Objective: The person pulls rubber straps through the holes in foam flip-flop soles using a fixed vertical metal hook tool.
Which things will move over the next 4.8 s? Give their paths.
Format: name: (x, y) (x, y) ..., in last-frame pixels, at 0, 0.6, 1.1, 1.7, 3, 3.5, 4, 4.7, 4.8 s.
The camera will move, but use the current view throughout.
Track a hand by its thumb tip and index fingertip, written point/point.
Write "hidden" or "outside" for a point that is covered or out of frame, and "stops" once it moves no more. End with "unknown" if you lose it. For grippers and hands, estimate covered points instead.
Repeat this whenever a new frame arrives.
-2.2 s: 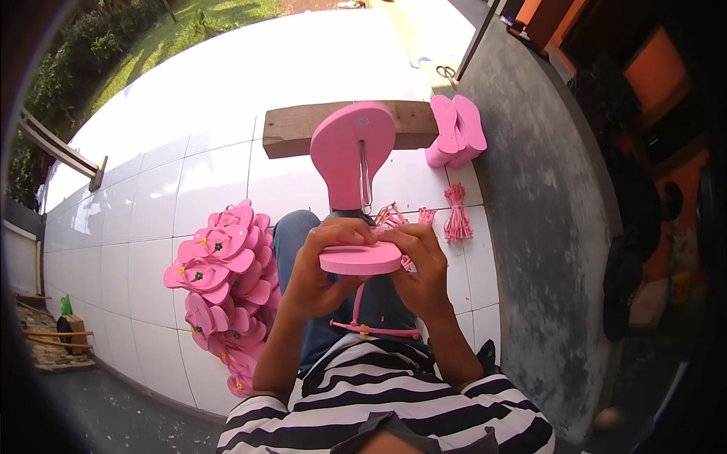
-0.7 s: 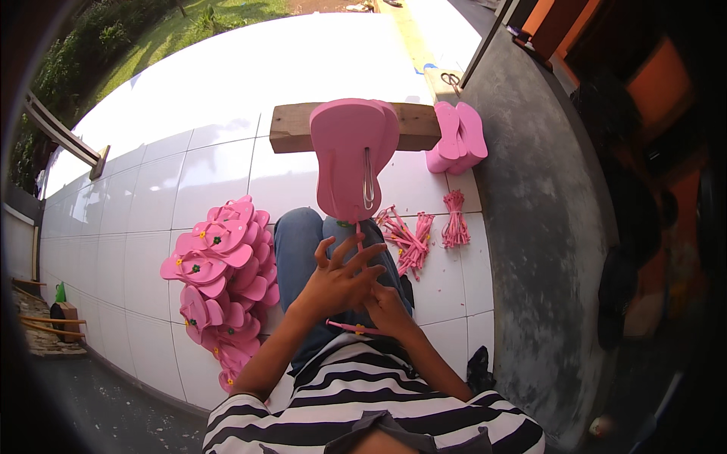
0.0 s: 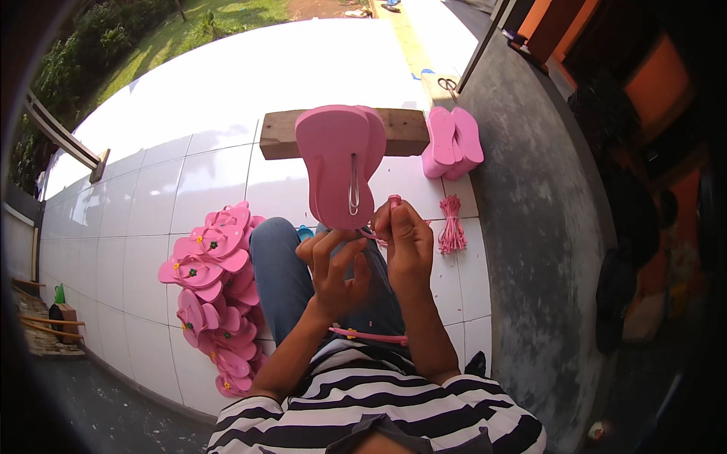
pink flip-flop with green flower: (334, 166) (353, 160) (359, 166) (338, 182) (336, 301) (357, 282) (446, 298) (445, 310) (445, 310)
pink strap with yellow flower: (365, 335) (365, 335) (365, 335) (365, 335) (365, 335) (365, 335) (361, 327) (343, 258) (341, 258)
left hand: (362, 249)/(361, 230) (351, 159)/(337, 135) (343, 151)/(330, 135) (330, 163)/(329, 150) (343, 274)/(337, 263) (339, 265)/(333, 260) (344, 327)/(344, 315) (335, 250)/(338, 245) (337, 251)/(337, 243)
right hand: (400, 207)/(378, 226) (378, 215)/(373, 243) (377, 200)/(373, 228) (373, 200)/(363, 200) (356, 289)/(358, 276) (396, 307)/(390, 300) (438, 317)/(438, 319) (354, 270)/(354, 248) (356, 269)/(352, 252)

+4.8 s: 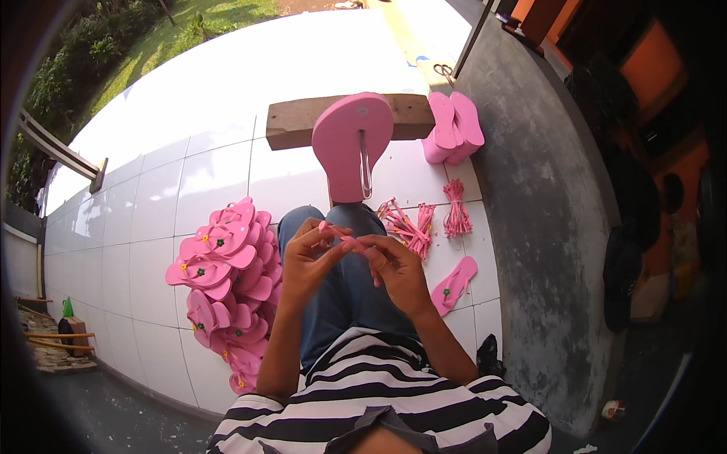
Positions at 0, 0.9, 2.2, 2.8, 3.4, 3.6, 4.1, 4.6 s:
pink foam flip-flop sole: (352, 145) (350, 147) (356, 174) (352, 293) (338, 236) (348, 238) (382, 237) (391, 214)
pink strap with yellow flower: (351, 244) (380, 205) hidden (383, 337) (339, 305) (338, 268) (370, 272) hidden
left hand: (345, 239)/(344, 231) (329, 164)/(321, 145) (359, 175)/(356, 156) (357, 278)/(346, 264) (341, 251)/(319, 235) (318, 278)/(294, 260) (326, 241)/(307, 217) (363, 221)/(353, 202)
right hand: (365, 256)/(360, 239) (382, 201)/(378, 194) (371, 171)/(364, 143) (369, 296)/(384, 270) (378, 254)/(335, 271) (391, 229)/(358, 228) (386, 240)/(400, 222) (380, 224)/(400, 198)

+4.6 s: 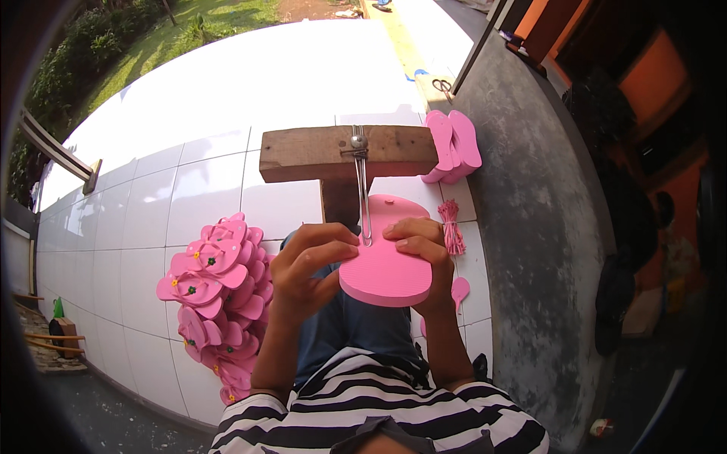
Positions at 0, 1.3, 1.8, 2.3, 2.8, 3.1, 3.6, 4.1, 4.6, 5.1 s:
pink foam flip-flop sole: (387, 252) (374, 173) (374, 173) (374, 173) (374, 173) (376, 171) (380, 204) (374, 204) (385, 374) (340, 320)
pink strap with yellow flower: hidden (354, 258) (369, 249) (359, 276) (369, 258) (369, 258) (361, 256) (358, 282) (359, 414) (349, 357)
left hand: (359, 261)/(350, 245) (353, 288)/(352, 279) (325, 282)/(327, 279) (360, 284)/(357, 280) (346, 227)/(332, 211) (353, 144)/(346, 125) (365, 206)/(363, 186) (365, 183)/(389, 182) (384, 374)/(391, 337) (343, 287)/(342, 271)
right hand: (376, 263)/(399, 240) (354, 284)/(358, 277) (400, 280)/(393, 280) (384, 281)/(379, 264) (379, 252)/(382, 238) (369, 251)/(377, 240) (370, 247)/(372, 229) (374, 210)/(370, 154) (365, 373)/(368, 337) (330, 323)/(350, 318)

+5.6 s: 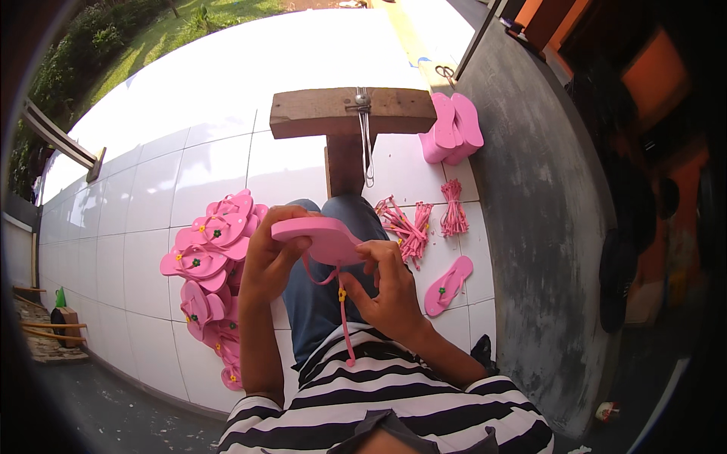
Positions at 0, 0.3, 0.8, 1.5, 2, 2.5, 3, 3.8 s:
pink foam flip-flop sole: (320, 239) (348, 220) (352, 200) (349, 129) (349, 129) (349, 129) (347, 137) (349, 161)
pink strap with yellow flower: (341, 293) (337, 277) (332, 255) (325, 222) (349, 242) (382, 207) (365, 202) (364, 203)
left hand: (313, 242)/(313, 223) (365, 245)/(343, 229) (374, 216)/(345, 185) (354, 134)/(315, 92) (362, 269)/(367, 259) (376, 227)/(377, 215) (338, 104)/(326, 83) (356, 153)/(349, 136)
right hand: (346, 277)/(351, 265) (375, 228)/(379, 203) (383, 208)/(393, 194) (354, 169)/(382, 154) (382, 268)/(380, 271) (380, 207)/(379, 196) (389, 187)/(373, 201) (382, 177)/(363, 179)

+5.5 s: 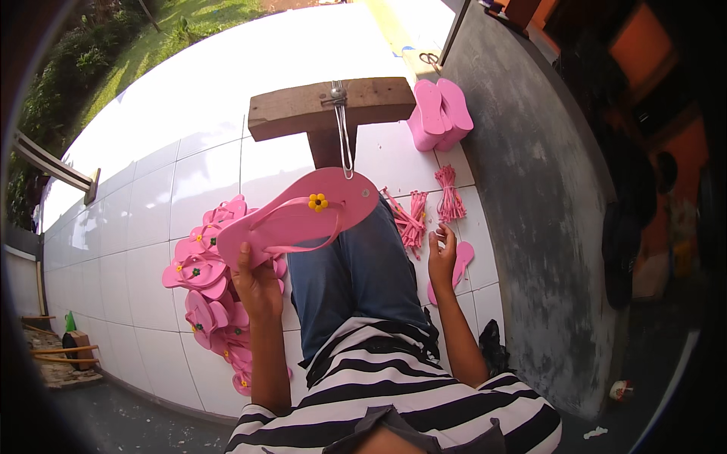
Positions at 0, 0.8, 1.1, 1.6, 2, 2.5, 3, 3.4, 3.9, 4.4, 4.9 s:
pink flip-flop with green flower: (457, 268) (448, 249) (424, 238) (396, 224) (407, 225) (404, 200) (357, 250) (200, 241) (195, 264) (187, 254) (187, 254)
pink foam flip-flop sole: (298, 218) (385, 221) (387, 199) (377, 191) (391, 206) (394, 231) (379, 267) (225, 239) (203, 259) (195, 247) (195, 247)
pink strap with yellow flower: (309, 212) (391, 195) (399, 180) (379, 178) (407, 193) (411, 211) (376, 268) (208, 237) (187, 252) (185, 245) (185, 245)
left hand: (247, 245)/(242, 231) (369, 263)/(363, 247) (385, 254)/(368, 228) (384, 256)/(368, 221) (386, 260)/(379, 228) (391, 275)/(386, 243) (374, 299)/(374, 271) (232, 256)/(227, 245) (203, 276)/(199, 275) (234, 123)/(228, 95) (291, 85)/(301, 55)
right hand: (428, 235)/(438, 225) (436, 266)/(444, 264) (419, 300)/(460, 263) (389, 285)/(424, 239) (393, 288)/(430, 246) (388, 255)/(429, 218) (366, 308)/(398, 263) (361, 293)/(368, 265) (353, 294)/(351, 285) (346, 289)/(344, 286) (297, 242)/(301, 228)

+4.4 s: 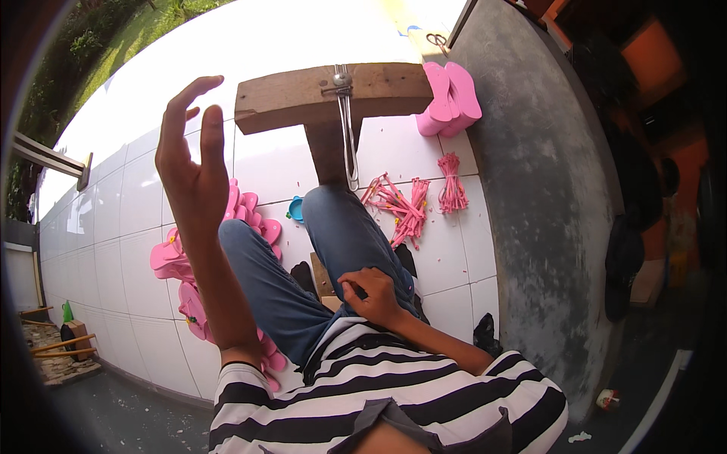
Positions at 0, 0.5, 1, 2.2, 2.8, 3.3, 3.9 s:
left hand: (214, 114)/(207, 80) (284, 63)/(296, 29) (285, 68)/(294, 41) (287, 82)/(288, 44) (295, 95)/(289, 50) (286, 94)/(287, 56) (290, 70)/(284, 62)
right hand: (343, 286)/(341, 283) (290, 229)/(295, 214) (303, 229)/(303, 210) (378, 185)/(359, 143) (367, 166)/(347, 135) (351, 145)/(341, 112) (414, 193)/(350, 160)

